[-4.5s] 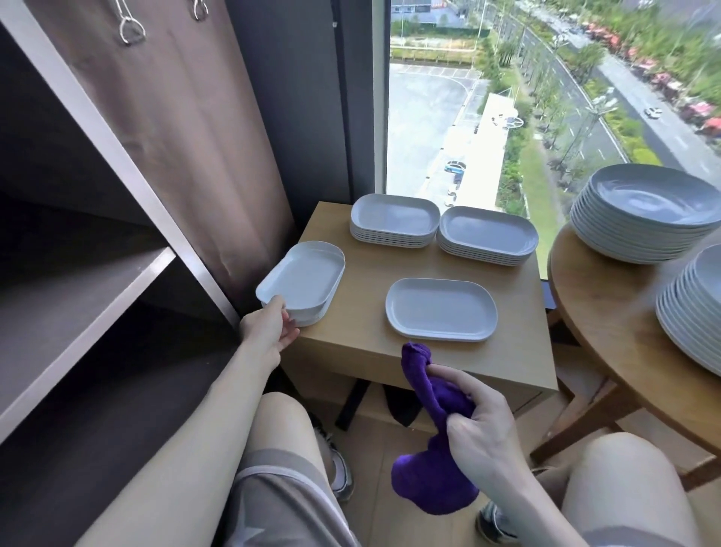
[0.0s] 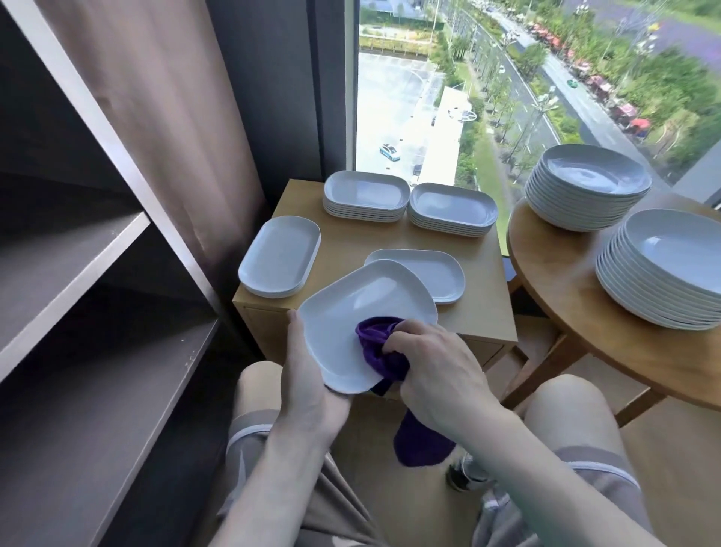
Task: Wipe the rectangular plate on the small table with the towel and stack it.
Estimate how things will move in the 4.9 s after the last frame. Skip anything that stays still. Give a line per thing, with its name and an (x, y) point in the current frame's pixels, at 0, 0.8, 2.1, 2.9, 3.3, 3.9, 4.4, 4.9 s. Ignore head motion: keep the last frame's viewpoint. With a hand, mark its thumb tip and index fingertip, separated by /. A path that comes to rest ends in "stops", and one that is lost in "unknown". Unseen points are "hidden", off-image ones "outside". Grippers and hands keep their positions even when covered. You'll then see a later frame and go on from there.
purple towel: (403, 383) (370, 385) (485, 342) (475, 349) (472, 349) (437, 350) (433, 357) (432, 368)
white rectangular plate: (366, 324) (364, 321) (452, 243) (438, 259) (436, 266) (433, 277) stops
left hand: (295, 311)/(343, 302) (297, 307)/(354, 306) (387, 278)/(388, 261) (372, 284)/(366, 259) (375, 281)/(372, 255) (286, 282)/(290, 296) (262, 294)/(272, 297) (247, 277)/(243, 281)
right hand: (414, 372)/(382, 351) (394, 399)/(360, 384) (495, 336)/(473, 300) (487, 345)/(458, 313) (486, 347)/(458, 313) (451, 346)/(421, 312) (446, 356)/(412, 324) (446, 363)/(412, 329)

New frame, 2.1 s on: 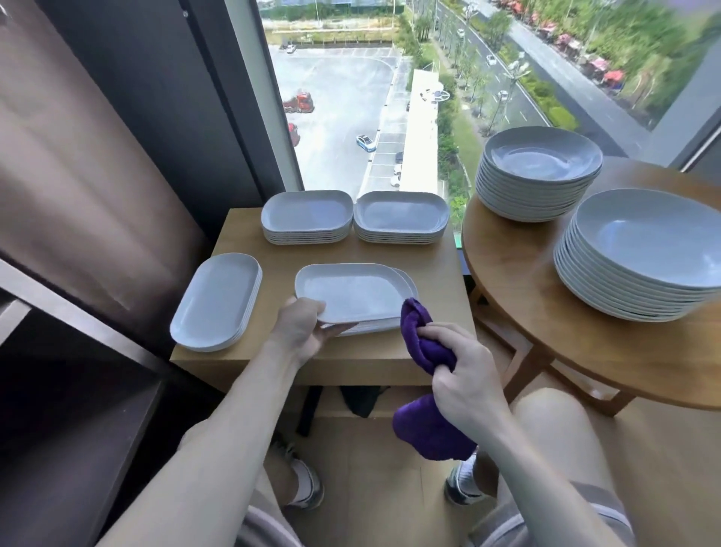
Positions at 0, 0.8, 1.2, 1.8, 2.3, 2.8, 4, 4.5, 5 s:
purple towel: (430, 378) (422, 385) (418, 387) (377, 396) (371, 408) (366, 425) (230, 424) (349, 446) (250, 465)
white rectangular plate: (354, 291) (360, 296) (360, 303) (347, 326) stops
white rectangular plate: (216, 299) (216, 299) (216, 299) (216, 299) (218, 299) (195, 314) (302, 374) (285, 381) (299, 370)
left hand: (326, 313)/(329, 291) (321, 315)/(313, 288) (325, 311)/(319, 283) (222, 332)/(231, 346) (199, 348)/(210, 351) (165, 342)/(160, 348) (208, 376)/(268, 365) (210, 376)/(263, 354) (207, 372)/(265, 355)
right hand: (442, 368)/(411, 333) (437, 378)/(400, 347) (436, 380)/(397, 349) (396, 386)/(352, 358) (389, 400)/(342, 375) (386, 412)/(336, 386) (249, 447)/(213, 394) (332, 382)/(312, 356) (244, 445)/(217, 385)

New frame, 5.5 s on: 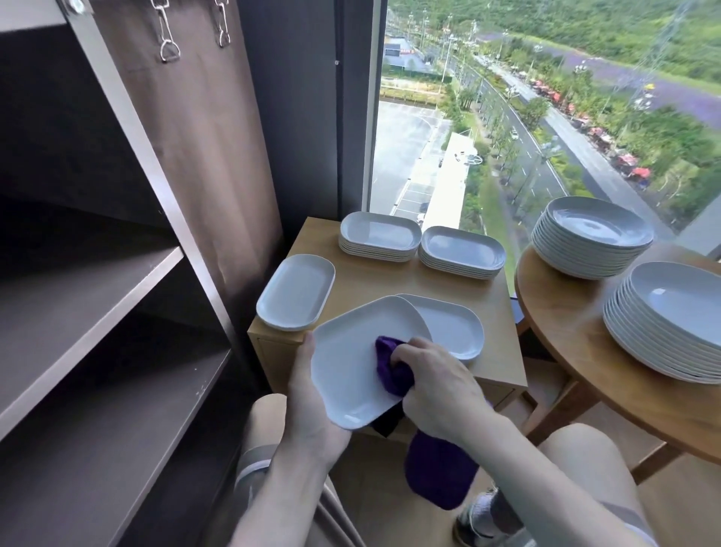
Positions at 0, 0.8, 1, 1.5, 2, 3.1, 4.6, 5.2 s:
purple towel: (426, 434) (363, 412) (430, 390) (359, 417) (449, 391) (443, 397) (480, 379) (442, 376)
white rectangular plate: (370, 361) (372, 353) (371, 353) (391, 351) (391, 360) (402, 372) (441, 316) (441, 323)
left hand: (319, 335)/(360, 332) (316, 334)/(360, 331) (317, 327)/(355, 325) (321, 328)/(374, 340) (331, 329)/(378, 330) (331, 335)/(371, 336) (386, 324)/(386, 301) (292, 312)/(296, 335)
right hand: (415, 385)/(388, 363) (383, 408)/(349, 390) (432, 356)/(405, 330) (353, 397)/(336, 374) (456, 362)/(434, 325) (452, 397)/(429, 366) (494, 373)/(476, 338) (455, 373)/(435, 340)

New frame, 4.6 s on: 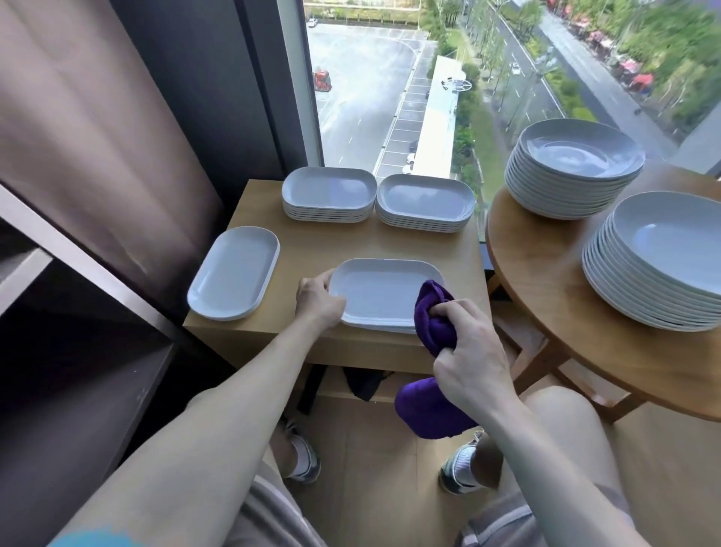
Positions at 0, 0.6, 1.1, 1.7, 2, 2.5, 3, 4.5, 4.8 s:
purple towel: (434, 359) (389, 361) (324, 389) (342, 390) (328, 414) (317, 433) (311, 424) (313, 474) (400, 406)
white rectangular plate: (234, 271) (234, 271) (234, 270) (194, 289) (221, 342) (314, 365) (326, 361) (293, 349) (314, 362)
left hand: (337, 299)/(338, 271) (228, 299)/(238, 323) (217, 309)/(221, 311) (175, 323)/(178, 307) (179, 378)/(194, 320) (251, 362)/(296, 339) (226, 346)/(304, 335) (218, 337)/(278, 323) (226, 338)/(287, 329)
right hand: (449, 350)/(428, 312) (405, 356)/(379, 320) (345, 379)/(312, 347) (363, 384)/(327, 348) (355, 393)/(306, 353) (298, 399)/(289, 328) (294, 387)/(291, 342) (285, 421)/(273, 406) (364, 332)/(358, 329)

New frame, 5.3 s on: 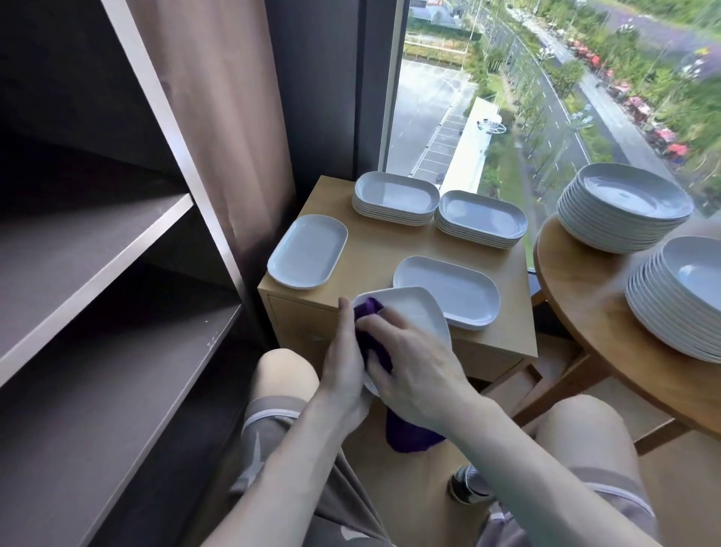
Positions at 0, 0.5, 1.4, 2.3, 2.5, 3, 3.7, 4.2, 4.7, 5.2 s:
purple towel: (397, 412) (463, 389) (463, 398) (466, 412) (484, 389) (491, 375) (501, 365) (479, 355) (421, 332) (404, 332)
white rectangular plate: (400, 335) (410, 333) (389, 323) (432, 329) (474, 338) (486, 283) (486, 269) (474, 273) (466, 282) (466, 282)
white rectangular plate: (308, 250) (308, 250) (308, 250) (308, 250) (308, 250) (308, 250) (308, 250) (308, 250) (308, 250) (321, 233)
left hand: (344, 292)/(393, 311) (343, 290)/(384, 295) (319, 283)/(364, 282) (325, 300)/(379, 297) (351, 303)/(393, 303) (396, 307)/(403, 284) (406, 276)/(399, 261) (414, 281)/(394, 265) (312, 287)/(321, 302) (284, 284)/(293, 291)
right hand: (368, 349)/(354, 334) (445, 313)/(436, 304) (435, 325)/(414, 317) (432, 349)/(407, 348) (469, 324)/(452, 322) (504, 319)/(493, 301) (512, 323)/(500, 305) (488, 313)/(478, 297) (426, 293)/(413, 278) (407, 292)/(392, 279)

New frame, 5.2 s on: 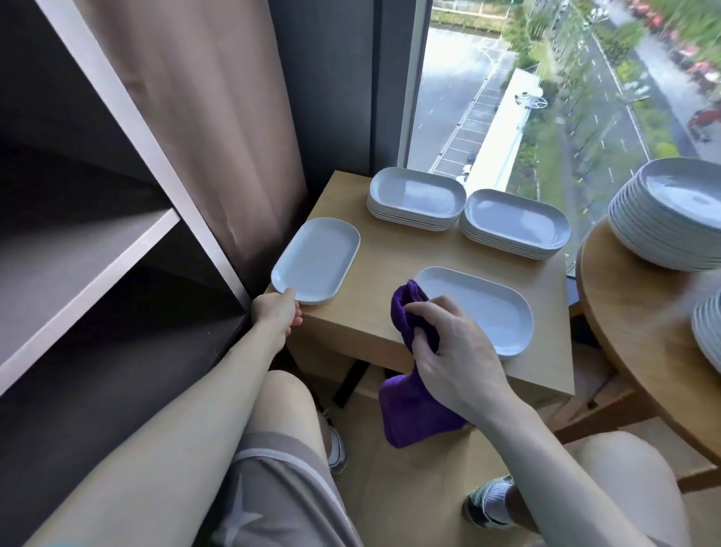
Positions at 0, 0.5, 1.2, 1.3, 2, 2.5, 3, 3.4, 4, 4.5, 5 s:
purple towel: (412, 374) (432, 401) (427, 440) (425, 419) (359, 416) (453, 405) (393, 474) (455, 356) (427, 437) (450, 393) (444, 430)
white rectangular plate: (315, 259) (312, 254) (391, 354) (397, 362) (350, 329) (399, 364) (378, 353) (413, 367) (395, 358) (437, 371) (396, 352)
left hand: (287, 298)/(297, 306) (291, 266)/(291, 262) (349, 384)/(385, 339) (354, 395)/(392, 349) (286, 314)/(337, 304) (323, 331)/(380, 331) (324, 326)/(367, 327) (348, 336)/(398, 339) (327, 331)/(374, 331) (357, 341)/(407, 342) (323, 327)/(376, 325)
right hand: (418, 327)/(401, 309) (438, 350)/(419, 328) (442, 339)/(423, 316) (419, 347)/(422, 309) (383, 440)/(337, 401) (443, 347)/(417, 302) (398, 433)/(367, 399) (452, 344)/(429, 305) (443, 413)/(402, 379) (424, 373)/(400, 335) (453, 408)/(417, 376)

